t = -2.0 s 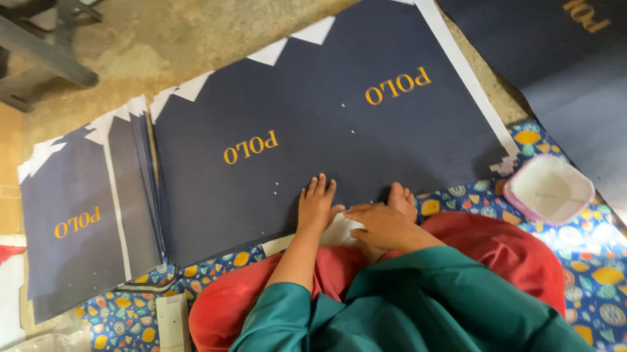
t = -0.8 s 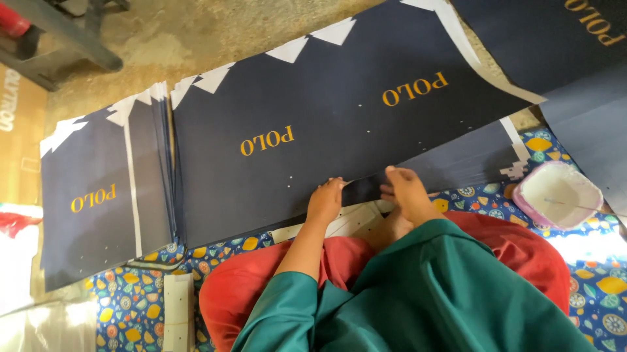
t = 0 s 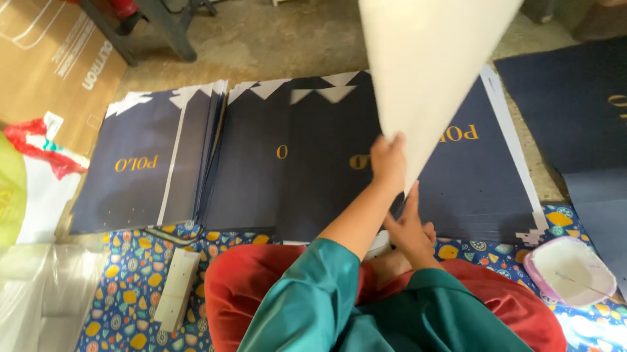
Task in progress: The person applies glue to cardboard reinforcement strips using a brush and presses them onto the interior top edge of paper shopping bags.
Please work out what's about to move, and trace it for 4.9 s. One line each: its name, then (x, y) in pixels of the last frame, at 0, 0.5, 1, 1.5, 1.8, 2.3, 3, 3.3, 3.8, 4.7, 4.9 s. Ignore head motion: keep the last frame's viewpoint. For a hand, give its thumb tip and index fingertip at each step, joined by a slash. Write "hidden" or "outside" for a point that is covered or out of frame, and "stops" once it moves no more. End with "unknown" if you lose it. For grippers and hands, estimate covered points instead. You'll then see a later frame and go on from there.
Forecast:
navy POLO paper bag sheet with beige back: (402, 88) (338, 107) (368, 135) (372, 148) stops
white cardboard strip with two holes: hidden hidden hidden hidden hidden hidden (368, 238) (366, 225) (389, 236) stops
left hand: (401, 132)/(398, 140) (321, 172)/(318, 175) (319, 204)/(317, 212) (322, 207)/(312, 213) (321, 208)/(298, 221) (358, 248)/(362, 239) (363, 226)/(365, 220) (361, 226)/(363, 227) (391, 242)/(389, 226) (395, 237)/(392, 218) (393, 237)/(391, 218)
right hand: (384, 210)/(418, 182) (448, 186)/(449, 171) (428, 207)/(424, 203) (426, 214)/(419, 210) (419, 215)/(417, 210) (388, 236)/(389, 235) (381, 224)/(383, 222) (380, 214)/(392, 204) (388, 231)/(405, 194) (396, 225)/(403, 193) (395, 223)/(402, 193)

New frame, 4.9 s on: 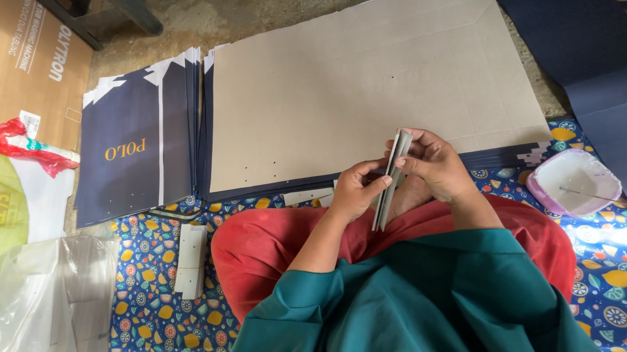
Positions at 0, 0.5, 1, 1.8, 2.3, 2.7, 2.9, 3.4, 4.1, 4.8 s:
white cardboard strip with two holes: (389, 180) (438, 168) (497, 189) (512, 201) (505, 200) (537, 208) (547, 232) (557, 240) (551, 243) (548, 241)
white cardboard strip with two holes: (394, 181) (441, 172) (498, 193) (515, 206) (509, 206) (542, 232) (550, 251) (558, 265) (551, 262) (548, 261)
grey-beige cardboard strip with holes: (385, 180) (360, 179) (353, 190) stops
thin glue brush: (591, 195) (591, 195) (591, 195) (591, 195) (591, 195) (591, 195) (591, 195) (593, 193) (601, 219) (619, 223)
left hand: (391, 176)/(387, 159) (359, 186)/(361, 170) (466, 217)/(461, 184) (471, 209)/(463, 194) (464, 209)/(459, 188) (486, 228)/(483, 212) (499, 232)/(496, 230) (506, 244)/(501, 243) (504, 245)/(496, 245) (502, 243)/(489, 247)
right hand: (391, 162)/(395, 131) (452, 152)/(463, 120) (531, 188)/(544, 154) (549, 175)/(543, 184) (531, 177)/(533, 175) (590, 210)/(591, 205) (607, 242)/(594, 244) (615, 191)/(623, 193) outside outside

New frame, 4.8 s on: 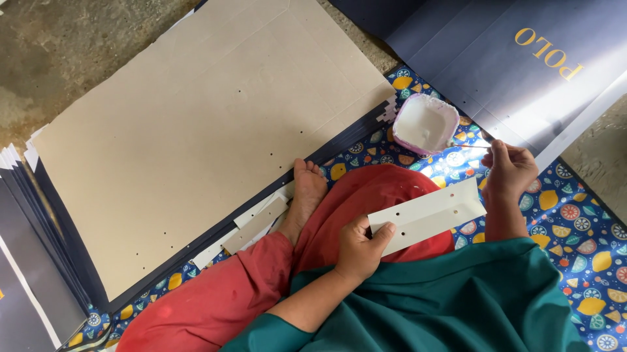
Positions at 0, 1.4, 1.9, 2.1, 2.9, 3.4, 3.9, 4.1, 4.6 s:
white cardboard strip with two holes: (424, 204) (424, 205) (425, 205) (424, 205) (420, 202) (414, 199) (405, 195) (403, 196) (399, 196)
white cardboard strip with two holes: (431, 222) (431, 222) (432, 223) (431, 223) (429, 219) (425, 216) (416, 210) (412, 212) (416, 217)
thin glue brush: (474, 146) (481, 143) (479, 135) (479, 135) (433, 214) (436, 206) (439, 220) (461, 202) (424, 231)
left hand: (391, 226)/(386, 230) (392, 225)/(388, 227) (393, 226)/(388, 228) (392, 227)/(389, 229) (389, 225)/(376, 243) (386, 223)/(379, 235) (378, 222)/(375, 207) (375, 226)/(371, 212) (378, 228)/(372, 212)
right hand: (497, 139)/(496, 146) (497, 149)/(496, 150) (501, 139)/(498, 144) (501, 137)/(504, 143) (474, 208)/(468, 210) (467, 205)/(467, 210) (471, 220)/(470, 219) (492, 200)/(494, 204) (449, 235)/(453, 235)

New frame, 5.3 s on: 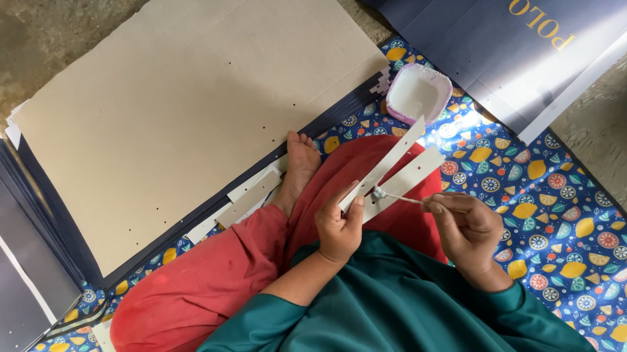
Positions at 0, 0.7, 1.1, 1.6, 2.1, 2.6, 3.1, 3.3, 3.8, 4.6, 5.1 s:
white cardboard strip with two holes: (384, 164) (376, 166) (368, 165) (374, 167) (374, 169) (378, 169) (378, 170) (374, 169) (377, 174) (361, 168) (343, 160)
white cardboard strip with two holes: (398, 184) (388, 186) (383, 186) (390, 190) (393, 194) (399, 196) (398, 197) (398, 199) (397, 204) (387, 198) (373, 184)
thin glue brush: (405, 198) (402, 194) (416, 193) (406, 193) (388, 193) (413, 187) (418, 181) (403, 186) (413, 171) (399, 172) (436, 138)
left hand: (362, 199)/(357, 184) (351, 200)/(346, 185) (345, 199)/(339, 183) (349, 199)/(344, 184) (350, 201)/(345, 183) (350, 202)/(347, 181) (349, 204)/(347, 184) (348, 206)/(345, 185) (349, 208)/(349, 188) (340, 200)/(334, 181) (326, 196)/(322, 180)
right hand: (431, 205)/(431, 201) (430, 196)/(429, 194) (450, 197)/(450, 197) (439, 192)/(441, 191) (413, 194)/(415, 191) (457, 196)/(455, 198) (459, 193)/(457, 196) (446, 196)/(442, 200) (450, 181)/(449, 180) (426, 181)/(429, 178) (480, 148)/(478, 155)

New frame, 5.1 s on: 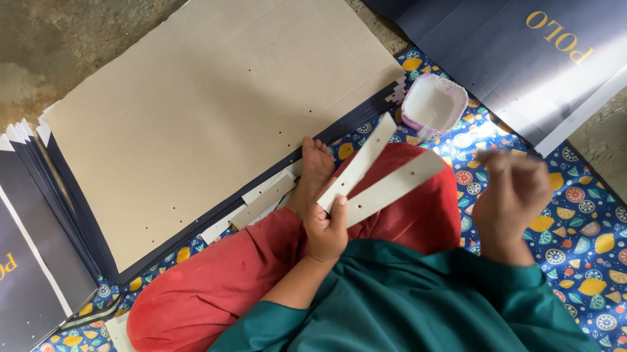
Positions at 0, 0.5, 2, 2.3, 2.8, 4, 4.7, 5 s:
white cardboard strip with two holes: (360, 164) (335, 154) (282, 151) (284, 147) (277, 152) (277, 160) (239, 162) (227, 162)
white cardboard strip with two holes: (389, 189) (364, 177) (303, 139) (300, 144) (310, 133) (299, 123) (319, 82) (300, 92)
thin glue brush: (453, 145) (461, 122) (467, 120) stops
left hand: (342, 199)/(337, 183) (321, 200)/(311, 184) (267, 187)/(264, 188) (268, 187)/(265, 188) (260, 190)/(250, 181) (260, 192)/(252, 186) (222, 181)/(213, 184) (217, 174)/(200, 169)
right hand: (498, 155)/(495, 162) (468, 125)/(475, 117) (301, 164)/(304, 163) (299, 169)/(304, 168) (316, 161)/(320, 160) (319, 162)/(319, 158) (334, 111)/(337, 107) (324, 113)/(324, 109)

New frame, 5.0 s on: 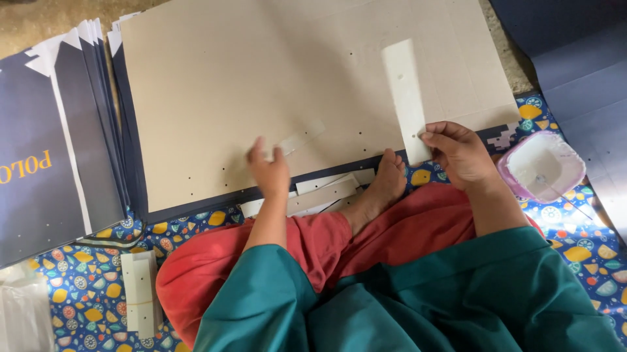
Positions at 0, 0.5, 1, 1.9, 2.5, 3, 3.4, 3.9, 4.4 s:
white cardboard strip with two holes: (407, 102) (386, 122) (388, 118) (385, 133) (365, 95) (385, 134) (385, 141) stops
left hand: (277, 150)/(261, 139) (355, 104)/(348, 103) (348, 124)/(347, 114) (346, 147)/(344, 134) (368, 137)/(361, 142) (340, 139)/(337, 129) (354, 148)/(351, 142) stops
right hand: (423, 134)/(425, 130) (419, 130)/(416, 127) (435, 113)/(432, 116) (428, 128)/(424, 112) (375, 145)/(380, 140) (426, 119)/(422, 116) (422, 124)/(418, 123) (422, 126)/(418, 125) (420, 129)/(420, 125)

